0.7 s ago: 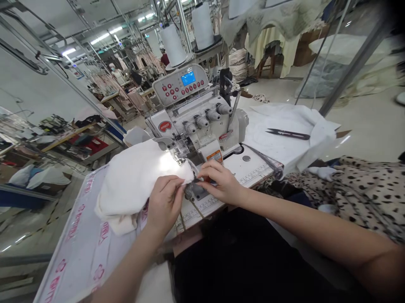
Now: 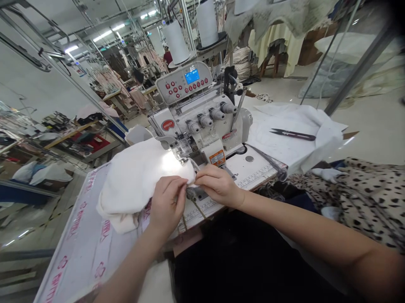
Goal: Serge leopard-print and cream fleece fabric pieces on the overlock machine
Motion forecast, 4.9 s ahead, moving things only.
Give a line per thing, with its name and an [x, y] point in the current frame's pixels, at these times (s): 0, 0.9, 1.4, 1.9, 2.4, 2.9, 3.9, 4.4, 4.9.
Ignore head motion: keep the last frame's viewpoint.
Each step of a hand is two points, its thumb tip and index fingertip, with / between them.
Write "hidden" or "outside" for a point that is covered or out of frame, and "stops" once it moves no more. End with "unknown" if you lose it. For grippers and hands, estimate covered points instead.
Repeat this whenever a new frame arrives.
cream fleece and leopard-print joined piece: [136, 181] [136, 180] [128, 172] [122, 172] [57, 261] [106, 235] outside outside outside
left hand: [184, 188]/[188, 182] [180, 188]/[188, 176] [170, 161]/[173, 164] [149, 158]/[152, 162] outside [78, 236]/[57, 223] unknown
right hand: [200, 182]/[195, 187] [199, 178]/[194, 184] [212, 182]/[206, 181] [216, 183]/[216, 186] [215, 186]/[216, 190] [215, 188]/[216, 191] unknown

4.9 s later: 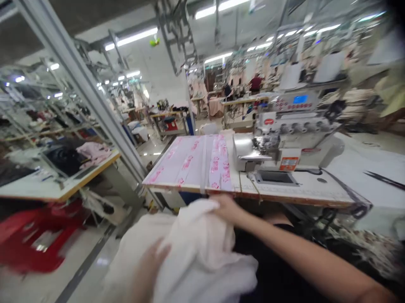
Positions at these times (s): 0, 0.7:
cream fleece and leopard-print joined piece: [199, 252] [150, 239]
left hand: [165, 243]/[164, 242] [89, 237]/[82, 235]
right hand: [209, 215]/[208, 217] [179, 187]/[181, 184]

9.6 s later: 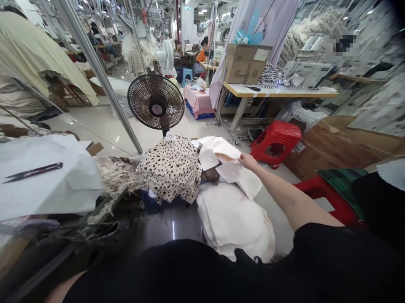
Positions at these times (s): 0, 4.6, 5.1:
cream fleece panel: [218, 151] [232, 136] [183, 122]
right hand: [238, 159]/[239, 158] [241, 115]/[241, 119] [149, 87]/[155, 93]

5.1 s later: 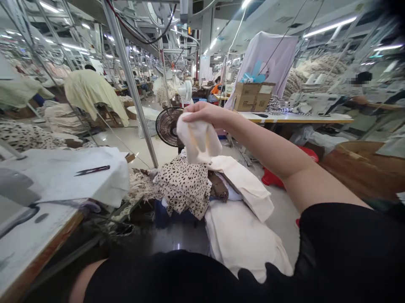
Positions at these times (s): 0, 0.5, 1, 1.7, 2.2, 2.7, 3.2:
cream fleece panel: [198, 139] outside hidden hidden hidden hidden hidden
right hand: [182, 121]/[184, 123] outside/[21, 161] unknown

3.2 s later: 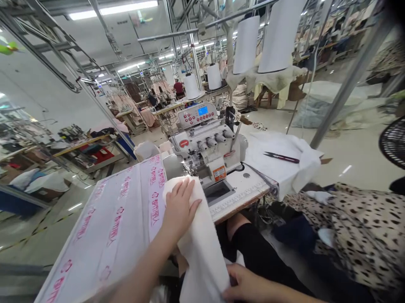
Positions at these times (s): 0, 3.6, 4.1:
cream fleece panel: [199, 240] [192, 209] [192, 209]
leopard-print fabric piece: hidden [248, 282] outside
right hand: outside/[219, 293] [286, 268]/[278, 276] [299, 301]/[246, 267]

